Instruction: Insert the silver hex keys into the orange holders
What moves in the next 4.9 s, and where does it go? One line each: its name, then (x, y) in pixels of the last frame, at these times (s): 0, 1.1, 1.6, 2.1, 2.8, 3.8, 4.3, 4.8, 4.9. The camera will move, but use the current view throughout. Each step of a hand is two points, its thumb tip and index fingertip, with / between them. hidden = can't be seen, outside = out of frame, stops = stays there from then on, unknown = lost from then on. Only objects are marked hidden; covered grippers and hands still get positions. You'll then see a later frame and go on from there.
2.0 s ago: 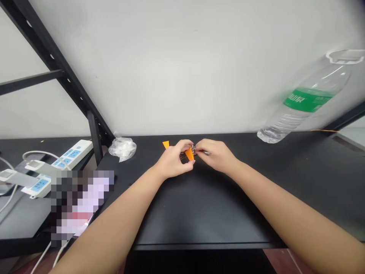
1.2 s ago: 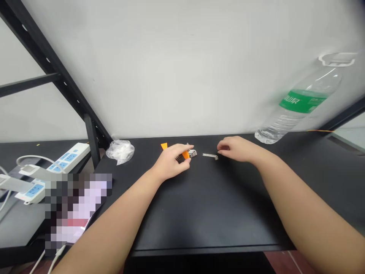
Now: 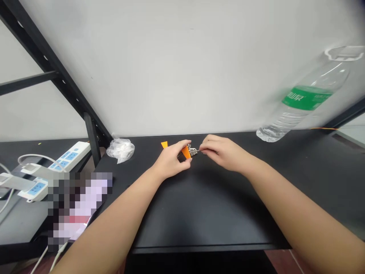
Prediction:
silver hex key: hidden hidden hidden hidden (210, 155) (196, 152) stops
left hand: (189, 160)/(192, 143) (191, 164)/(193, 147) (192, 165)/(193, 147) (195, 162)/(194, 154) (191, 162)/(187, 150) stops
right hand: (206, 152)/(200, 155) (197, 154)/(195, 156) (197, 155)/(191, 152) (196, 156)/(192, 151) (220, 154)/(218, 157) (205, 155)/(201, 158) (206, 153)/(200, 156) stops

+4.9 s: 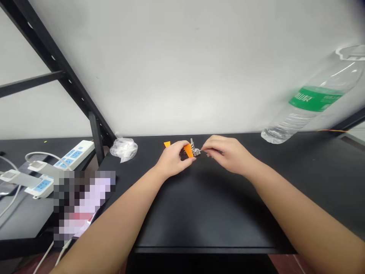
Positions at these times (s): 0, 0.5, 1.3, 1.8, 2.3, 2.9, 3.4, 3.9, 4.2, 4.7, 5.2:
small silver hex key: hidden hidden hidden (213, 155) (212, 154) (200, 154) (199, 156) (200, 154) (200, 155) (199, 157) hidden
right hand: (210, 150)/(203, 154) (205, 155)/(198, 158) (199, 156)/(203, 160) (227, 154)/(226, 155) (221, 154)/(219, 155) (211, 158)/(206, 158) (208, 156)/(202, 160) (209, 155)/(203, 159) (210, 154)/(203, 158) (200, 156)/(200, 151) (214, 156)/(214, 154)

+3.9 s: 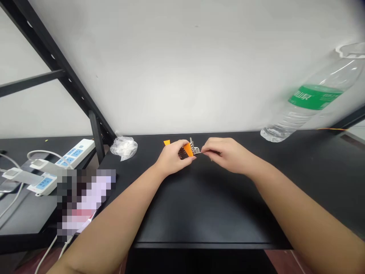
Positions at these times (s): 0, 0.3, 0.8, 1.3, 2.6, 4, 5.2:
small silver hex key: hidden hidden hidden (209, 154) (198, 156) (198, 156) hidden
left hand: (194, 159)/(191, 147) (193, 159)/(190, 147) (197, 162)/(193, 150) (195, 159)/(191, 146) (195, 159)/(191, 147) (192, 160)/(191, 148) (197, 166)/(198, 156)
right hand: (208, 154)/(202, 157) (209, 153)/(202, 157) (199, 155)/(199, 149) (213, 154)/(214, 153) (207, 157)/(205, 161) (205, 157)/(201, 162) (194, 162)/(189, 146)

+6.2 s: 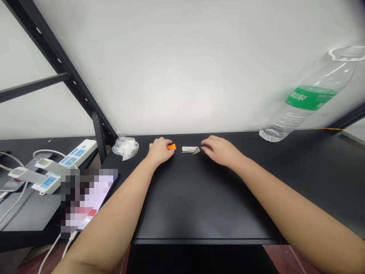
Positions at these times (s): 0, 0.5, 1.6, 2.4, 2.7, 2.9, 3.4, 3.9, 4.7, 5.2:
orange hex key holder: (172, 147) (175, 143) (181, 148) stops
large silver hex key: (190, 148) (197, 147) (190, 143) (182, 138) stops
silver hex key: hidden hidden hidden hidden (197, 151) (201, 151) (193, 143) stops
left hand: (173, 149)/(173, 144) (179, 143)/(178, 137) (185, 146)/(184, 144) stops
right hand: (206, 148)/(202, 146) (207, 151)/(207, 152) (199, 145)/(192, 145) (200, 148)/(197, 151) (207, 153)/(205, 154) (212, 154)/(210, 153) (204, 143)/(198, 145) (203, 146)/(196, 148) stops

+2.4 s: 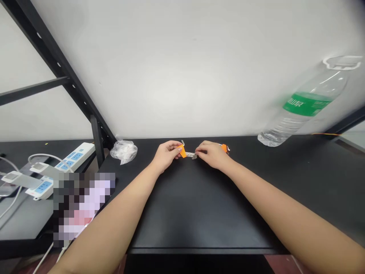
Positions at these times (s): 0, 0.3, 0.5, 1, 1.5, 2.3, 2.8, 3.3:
orange hex key holder: (182, 151) (182, 153) (182, 152) (184, 153) (184, 153) (183, 153) (182, 154) (187, 160)
silver hex key: hidden (197, 155) (201, 155) (193, 148) (192, 149) (192, 148) (191, 148) hidden
left hand: (184, 147)/(183, 146) (183, 150)/(182, 147) (184, 150)/(183, 147) (186, 150)/(185, 147) (186, 150)/(184, 147) (184, 149)/(183, 147) (183, 149)/(183, 147) (190, 157)/(187, 155)
right hand: (200, 153)/(197, 155) (206, 158)/(205, 158) (211, 158)/(209, 157) (203, 148)/(197, 150) (203, 150)/(196, 152) (204, 151)/(196, 154) (204, 151)/(196, 153) (194, 158)/(187, 159)

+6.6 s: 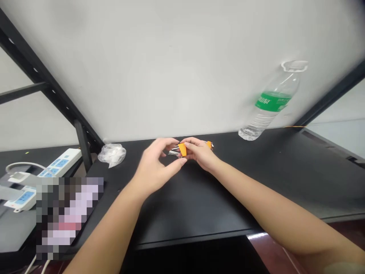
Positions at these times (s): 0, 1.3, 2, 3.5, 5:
orange hex key holder: (182, 149) (164, 150) (165, 150) stops
large silver hex key: (175, 146) (168, 145) (169, 143) stops
silver hex key: (176, 149) (168, 147) (169, 145) hidden hidden
silver hex key: hidden (183, 154) (174, 148) hidden hidden
left hand: (181, 159)/(178, 145) (167, 156)/(167, 144) (171, 156)/(169, 147) stops
right hand: (185, 143)/(182, 144) (192, 158)/(191, 159) (183, 151)/(177, 151) (190, 156)/(189, 156) (182, 154)/(180, 158)

